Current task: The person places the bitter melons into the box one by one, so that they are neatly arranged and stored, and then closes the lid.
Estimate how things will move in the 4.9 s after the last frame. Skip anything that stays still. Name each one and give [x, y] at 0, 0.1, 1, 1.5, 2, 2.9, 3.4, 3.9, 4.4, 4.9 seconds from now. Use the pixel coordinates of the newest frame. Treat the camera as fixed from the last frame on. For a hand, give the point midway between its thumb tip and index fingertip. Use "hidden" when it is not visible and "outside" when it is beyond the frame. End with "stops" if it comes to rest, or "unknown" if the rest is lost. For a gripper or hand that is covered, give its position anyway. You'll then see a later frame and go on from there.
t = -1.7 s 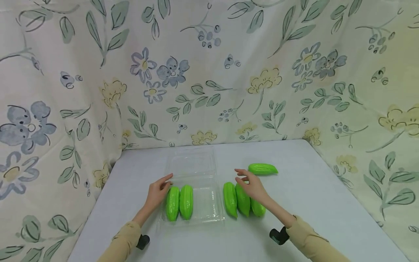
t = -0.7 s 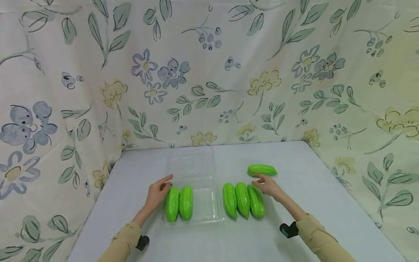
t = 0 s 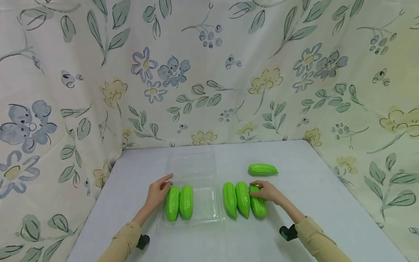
green bitter melon: [257, 202] [257, 202] [257, 202] [257, 201] [257, 201] [261, 194] [260, 188] [254, 184] [242, 186] [232, 188]
right hand: [250, 191] [250, 191] [250, 190] [252, 190] [252, 190] [259, 183] [257, 176] [255, 171] [243, 173] [233, 175]

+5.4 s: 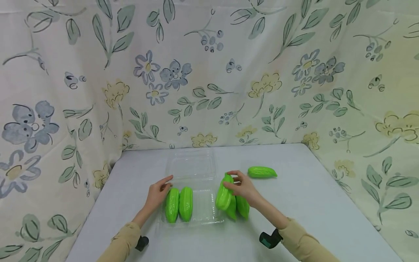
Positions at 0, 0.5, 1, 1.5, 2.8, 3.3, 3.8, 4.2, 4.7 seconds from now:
green bitter melon: [225, 192] [216, 195] [207, 197] [204, 199] [199, 204] stops
right hand: [224, 180] [216, 183] [209, 185] [204, 187] [195, 192] stops

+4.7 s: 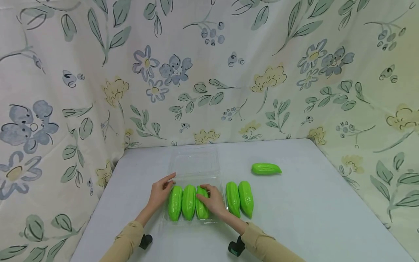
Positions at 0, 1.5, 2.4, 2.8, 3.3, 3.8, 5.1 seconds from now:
right hand: [198, 192] [197, 192] [213, 192] [228, 187] [243, 184] [248, 183] [243, 187]

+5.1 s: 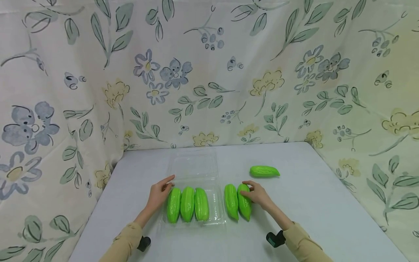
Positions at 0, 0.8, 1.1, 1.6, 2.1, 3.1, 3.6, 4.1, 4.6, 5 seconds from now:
green bitter melon: [244, 202] [245, 203] [245, 203] [246, 203] [248, 198] [247, 188] [245, 187] [242, 186] [235, 186] [229, 188]
right hand: [242, 189] [243, 191] [243, 191] [245, 189] [248, 184] [250, 175] [249, 174] [247, 173] [240, 172] [233, 174]

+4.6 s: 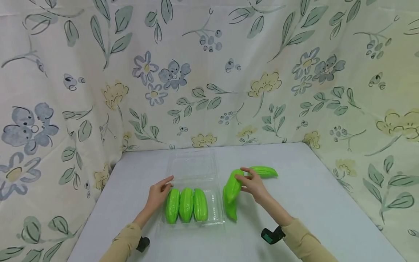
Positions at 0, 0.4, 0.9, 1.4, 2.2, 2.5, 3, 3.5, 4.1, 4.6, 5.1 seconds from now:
green bitter melon: [233, 186] [227, 188] [220, 190] [215, 194] [214, 199] stops
right hand: [238, 173] [232, 174] [223, 177] [219, 181] [214, 187] [210, 190] [208, 190] [210, 189] [210, 195] stops

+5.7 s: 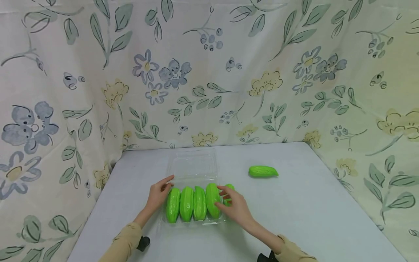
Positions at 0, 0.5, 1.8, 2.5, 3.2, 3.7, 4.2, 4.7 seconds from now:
right hand: [216, 197] [224, 195] [237, 189] [229, 189] stops

